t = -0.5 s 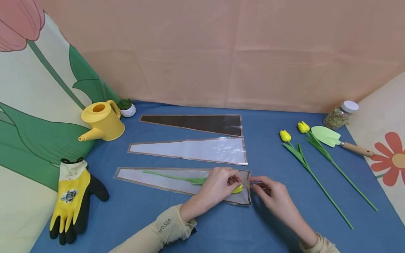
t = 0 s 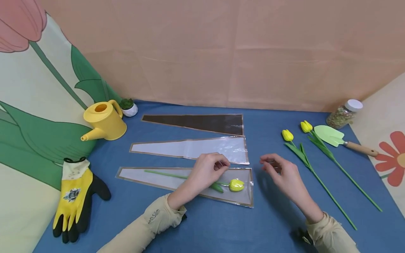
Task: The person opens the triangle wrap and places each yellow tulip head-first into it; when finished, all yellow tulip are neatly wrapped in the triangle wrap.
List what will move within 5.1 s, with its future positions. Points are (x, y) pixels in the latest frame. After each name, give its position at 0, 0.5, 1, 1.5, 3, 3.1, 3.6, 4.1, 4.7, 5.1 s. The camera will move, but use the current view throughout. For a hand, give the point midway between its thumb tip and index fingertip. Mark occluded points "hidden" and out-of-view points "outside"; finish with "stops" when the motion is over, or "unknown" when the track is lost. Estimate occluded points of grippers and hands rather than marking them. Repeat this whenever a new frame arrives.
left hand: (227, 168) (229, 145) (235, 140) (232, 144) stops
right hand: (259, 162) (251, 147) (249, 146) (245, 144) (240, 140) (239, 139) (237, 139) (234, 140) (234, 139) (237, 141)

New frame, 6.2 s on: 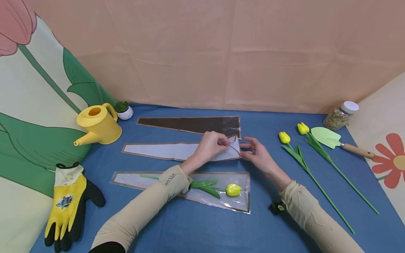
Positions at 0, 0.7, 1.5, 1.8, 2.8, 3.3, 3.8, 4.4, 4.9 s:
yellow tulip: (309, 173) (309, 173) (309, 173) (309, 173) (309, 172) (308, 165) (311, 149) (303, 144) (299, 139)
right hand: (239, 145) (248, 145) (296, 163) (305, 169) (307, 173) (302, 165) (308, 151) (299, 143) (297, 137)

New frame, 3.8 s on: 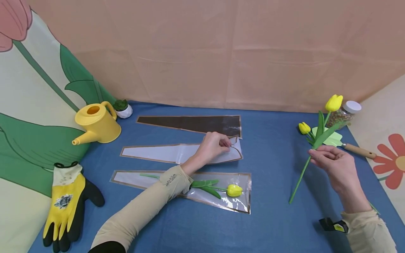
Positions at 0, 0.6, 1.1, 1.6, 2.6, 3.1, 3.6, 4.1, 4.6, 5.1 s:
yellow tulip: (313, 150) (306, 145) (302, 140) (289, 141) (273, 146) (265, 148) (266, 148) (269, 148) (260, 147) (252, 148)
right hand: (310, 152) (301, 143) (299, 137) (284, 139) (269, 144) (262, 145) (262, 145) (266, 145) (257, 146) (249, 146)

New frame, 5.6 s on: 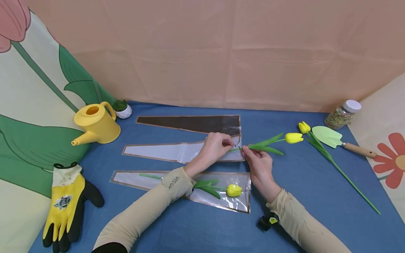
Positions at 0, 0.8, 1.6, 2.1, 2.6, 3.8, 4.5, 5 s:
yellow tulip: (246, 148) (238, 149) (234, 151) (232, 152) (228, 153) (228, 153) (229, 151) (232, 152)
right hand: (242, 146) (236, 148) (236, 152) (243, 154) (261, 151) (266, 147) (267, 145) (266, 142)

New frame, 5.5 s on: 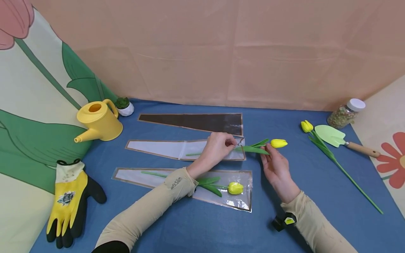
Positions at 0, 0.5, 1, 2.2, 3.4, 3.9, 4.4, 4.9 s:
yellow tulip: (230, 149) (223, 148) (217, 148) (209, 149) (207, 149) (206, 149) (207, 149) (199, 149)
right hand: (264, 143) (256, 144) (249, 145) (241, 146) (246, 147) (254, 146) (256, 148) (248, 149)

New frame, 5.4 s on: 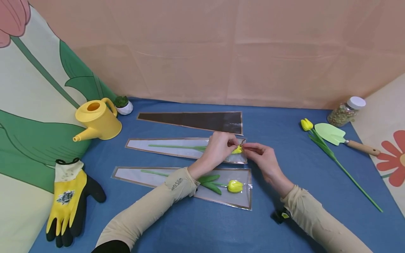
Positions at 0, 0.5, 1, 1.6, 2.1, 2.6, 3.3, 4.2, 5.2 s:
left hand: (236, 146) (232, 143) (226, 123) (225, 112) (226, 117) (227, 121) stops
right hand: (241, 148) (247, 145) (251, 127) (244, 121) (242, 120) (240, 119) (240, 116) (235, 118) (236, 119)

